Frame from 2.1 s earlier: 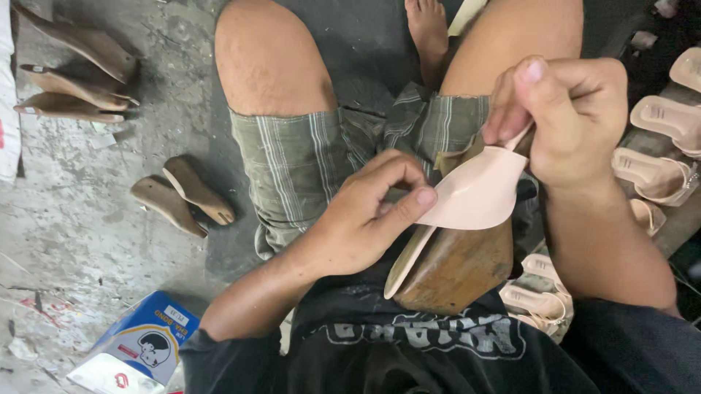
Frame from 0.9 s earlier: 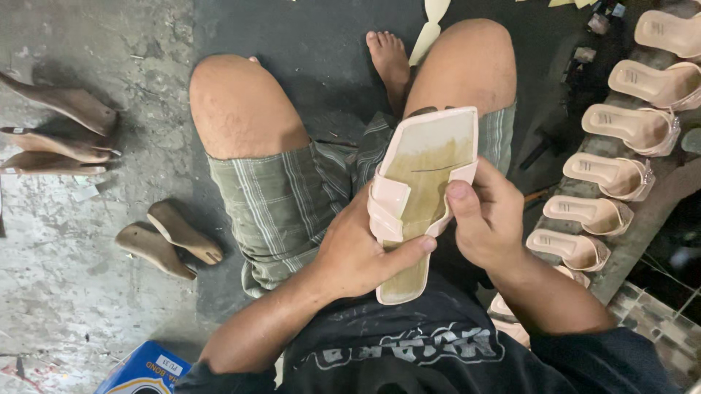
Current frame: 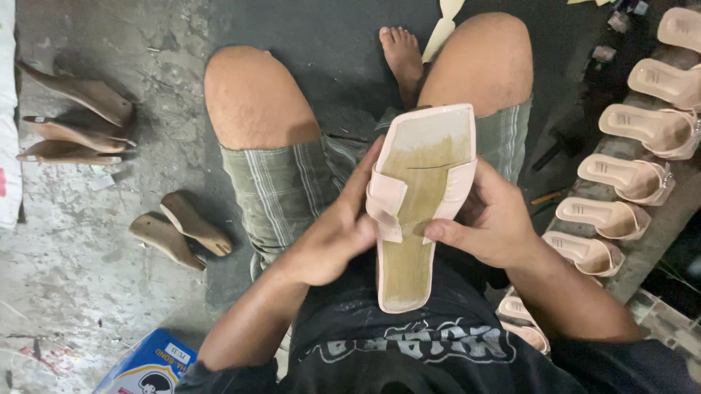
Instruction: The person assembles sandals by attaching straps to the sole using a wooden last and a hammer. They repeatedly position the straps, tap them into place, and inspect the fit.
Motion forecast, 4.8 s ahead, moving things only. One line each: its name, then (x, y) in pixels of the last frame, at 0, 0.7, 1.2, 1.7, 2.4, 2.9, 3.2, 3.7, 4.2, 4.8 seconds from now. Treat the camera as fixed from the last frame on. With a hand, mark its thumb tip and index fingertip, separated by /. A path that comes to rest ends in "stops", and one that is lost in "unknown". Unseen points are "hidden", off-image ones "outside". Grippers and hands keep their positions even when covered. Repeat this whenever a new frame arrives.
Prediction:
pink sandal with buckle strap: (418, 202) (440, 186) (377, 116) (386, 120) (380, 121) (378, 113) (380, 113) (355, 139) (370, 139) (347, 136)
hammer with wooden handle: hidden hidden (455, 230) (594, 197) (519, 161) (503, 187) (529, 208) (468, 235) stops
gray shank strip: hidden hidden hidden hidden hidden hidden hidden (530, 182) (486, 181) (490, 191)
left hand: (392, 231)/(389, 151) (417, 214)/(393, 124) (305, 119)/(274, 87) (315, 113)/(287, 100) (316, 116)/(290, 101) (315, 97)/(291, 83) (312, 99)/(290, 89) (297, 132)/(263, 106) (311, 129)/(344, 112) (302, 128)/(270, 120)
right hand: (434, 232)/(435, 157) (457, 203)/(472, 132) (457, 253)/(473, 215) (549, 203)/(557, 159) (502, 190)/(508, 143) (482, 199)/(480, 178) (496, 211)/(495, 187) (513, 225)/(506, 223) (473, 178)/(485, 184) (476, 185)/(488, 183)

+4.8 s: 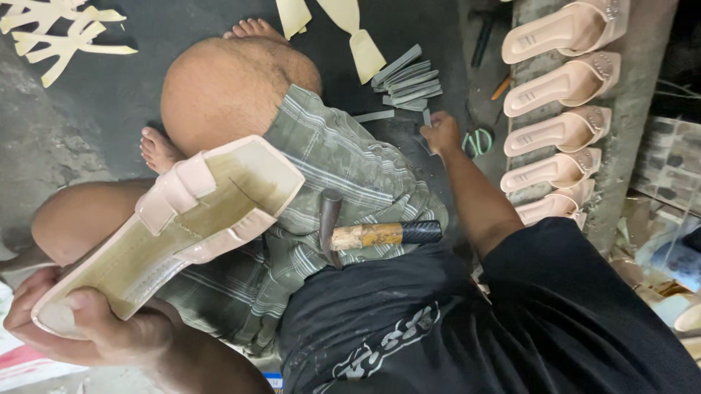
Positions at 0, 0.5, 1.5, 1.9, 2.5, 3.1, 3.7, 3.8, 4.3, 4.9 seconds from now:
pink sandal with buckle strap: (170, 233) (156, 239) (91, 282) (138, 221) (48, 258) (105, 228) outside outside outside hidden
wooden shoe last: hidden hidden (102, 234) (122, 248) (191, 234) (284, 315) (327, 284) (329, 283) (325, 283) (260, 286)
hammer with wooden handle: (372, 234) (372, 234) (372, 234) (372, 234) (372, 234) (369, 227) (365, 220) (368, 219) (376, 227) (376, 227)
gray shank strip: (427, 118) (406, 54) (133, 261) (97, 220) hidden hidden hidden hidden hidden hidden
left hand: (75, 298)/(73, 283) (94, 275)/(69, 263) (156, 254)/(27, 274) (262, 209)/(201, 137) outside/(67, 146) outside/(112, 101) (319, 223)/(310, 191) (320, 223)/(312, 191) (319, 219)/(305, 177) outside
right hand: (413, 118)/(425, 108) (420, 62)/(415, 53) (301, 131)/(323, 116) (362, 190)/(370, 176) (270, 285)/(223, 215) (281, 280)/(253, 240) outside outside outside (325, 308)/(280, 280)

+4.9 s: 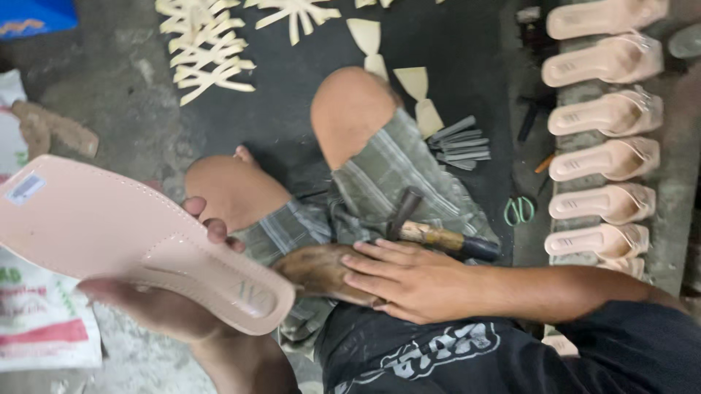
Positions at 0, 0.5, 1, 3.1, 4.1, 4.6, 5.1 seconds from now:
wooden shoe last: (326, 274) (327, 194) (373, 247) (314, 181) (333, 205) (337, 256) (336, 282)
pink sandal sole: (142, 241) (259, 174) (322, 194) (278, 146) (275, 146) (273, 203) (266, 222)
pink bow strap with buckle: hidden hidden hidden outside (513, 46) (395, 273) (337, 256)
left hand: (97, 287)/(151, 199) (274, 212)/(324, 169) (315, 221)/(388, 202) (294, 169)/(286, 164) (313, 173)/(298, 137) (314, 224)/(312, 176) (306, 261)/(301, 198)
right hand: (378, 309)/(345, 270) (371, 242)/(365, 196) (377, 147)/(370, 137) outside (507, 60)/(539, 11) (404, 227)/(371, 206) (371, 232)/(374, 185)

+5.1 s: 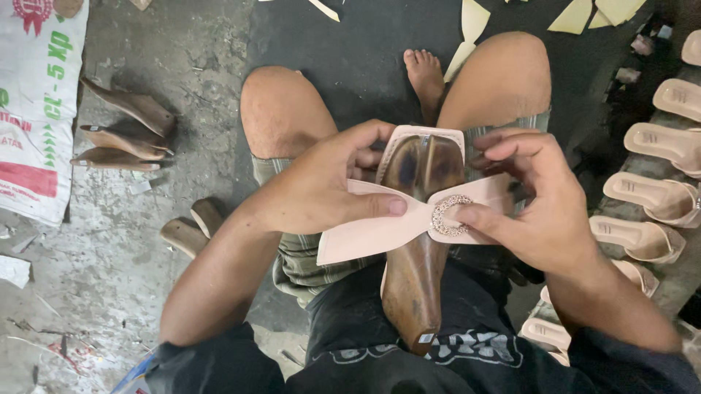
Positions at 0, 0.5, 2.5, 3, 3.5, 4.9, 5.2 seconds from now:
wooden shoe last: (418, 243) (418, 250) (369, 217) (356, 255) (370, 249) (360, 283) (431, 256)
pink sandal sole: (390, 153) (389, 154) hidden (342, 165) (354, 159) (338, 198) (396, 237)
pink bow strap with buckle: (425, 219) (420, 224) (343, 159) (387, 231) (387, 222) (368, 265) (426, 207)
left hand: (406, 209)/(416, 147) (394, 211)/(410, 155) (342, 128)/(343, 92) (367, 225)/(381, 177) (377, 215)/(385, 172) (344, 255)/(366, 204) (403, 187)/(399, 155)
right hand: (469, 210)/(488, 166) (478, 203)/(473, 201) unknown

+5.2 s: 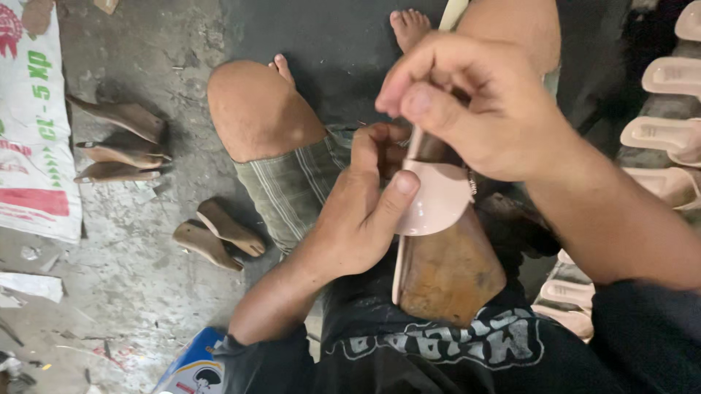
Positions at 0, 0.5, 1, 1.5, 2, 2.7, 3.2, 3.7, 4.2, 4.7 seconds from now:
wooden shoe last: (447, 254) (467, 269) hidden hidden hidden hidden hidden (391, 115) hidden hidden
hammer with wooden handle: (507, 169) (507, 169) (507, 169) (507, 169) (507, 169) (507, 169) (507, 169) (507, 169) (493, 205) (542, 183)
pink sandal sole: (403, 235) (431, 235) (438, 169) (425, 174) (421, 175) (424, 180) (422, 181) (469, 105) (376, 97) (375, 106)
pink bow strap with buckle: (435, 197) (471, 208) (396, 172) (389, 176) (390, 176) (392, 183) (389, 191) (500, 47) (420, 61) (416, 72)
left hand: (405, 177)/(396, 137) (440, 231)/(426, 234) (440, 221)/(431, 165) (433, 212)/(409, 144) (417, 218)/(392, 133) (397, 200)/(395, 133) (402, 178)/(400, 132) (314, 198)/(318, 107) (328, 110)/(279, 86) (317, 113)/(279, 99)
right hand: (429, 102)/(420, 112) (501, 96)/(504, 150) (508, 143)/(476, 111) (455, 178)/(440, 142) (442, 183)/(438, 134) (444, 190)/(437, 142) (441, 192)/(438, 144) (524, 117)/(520, 61) (515, 201)/(514, 172) (546, 225)/(558, 170)

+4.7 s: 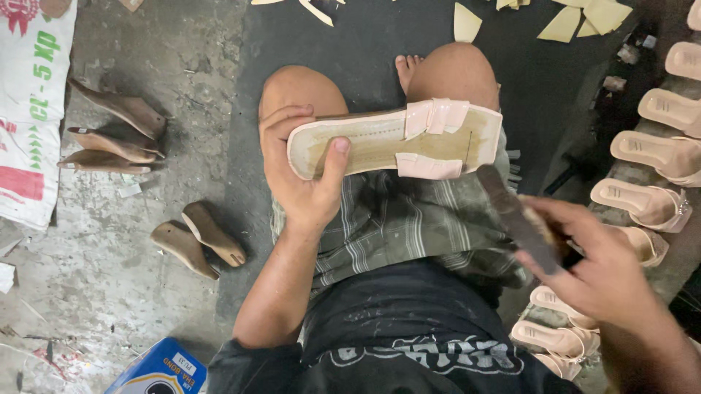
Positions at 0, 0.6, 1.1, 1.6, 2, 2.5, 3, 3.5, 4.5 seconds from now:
wooden shoe last: hidden hidden hidden hidden hidden hidden hidden (344, 123) (365, 110)
hammer with wooden handle: (529, 228) (541, 241) (505, 209) (488, 247) stops
pink sandal sole: (394, 140) (395, 132) (395, 129) (372, 162) (357, 163) (365, 159) (374, 158) (380, 153) (384, 132)
pink bow strap with buckle: (435, 117) (435, 107) (437, 106) (397, 136) (372, 141) (385, 138) (405, 135) (422, 129) (434, 119)
gray shank strip: hidden hidden hidden (475, 178) (475, 178) (475, 178) (492, 163) (510, 147) (388, 144)
left hand: (341, 138)/(309, 120) (344, 124)/(312, 107) (339, 117)/(309, 99) (334, 146)/(295, 132) (336, 148)/(286, 133) (333, 145)/(293, 129) (332, 149)/(285, 134) (328, 149)/(292, 129) (356, 135)/(324, 112)
right hand: (529, 266)/(542, 218) (494, 229)/(483, 198) (502, 221)/(493, 198) (554, 194)/(549, 195) (468, 197)/(470, 191) (463, 185)/(469, 174) (463, 187)/(461, 183) (485, 157)/(487, 147) (420, 156)/(425, 136)

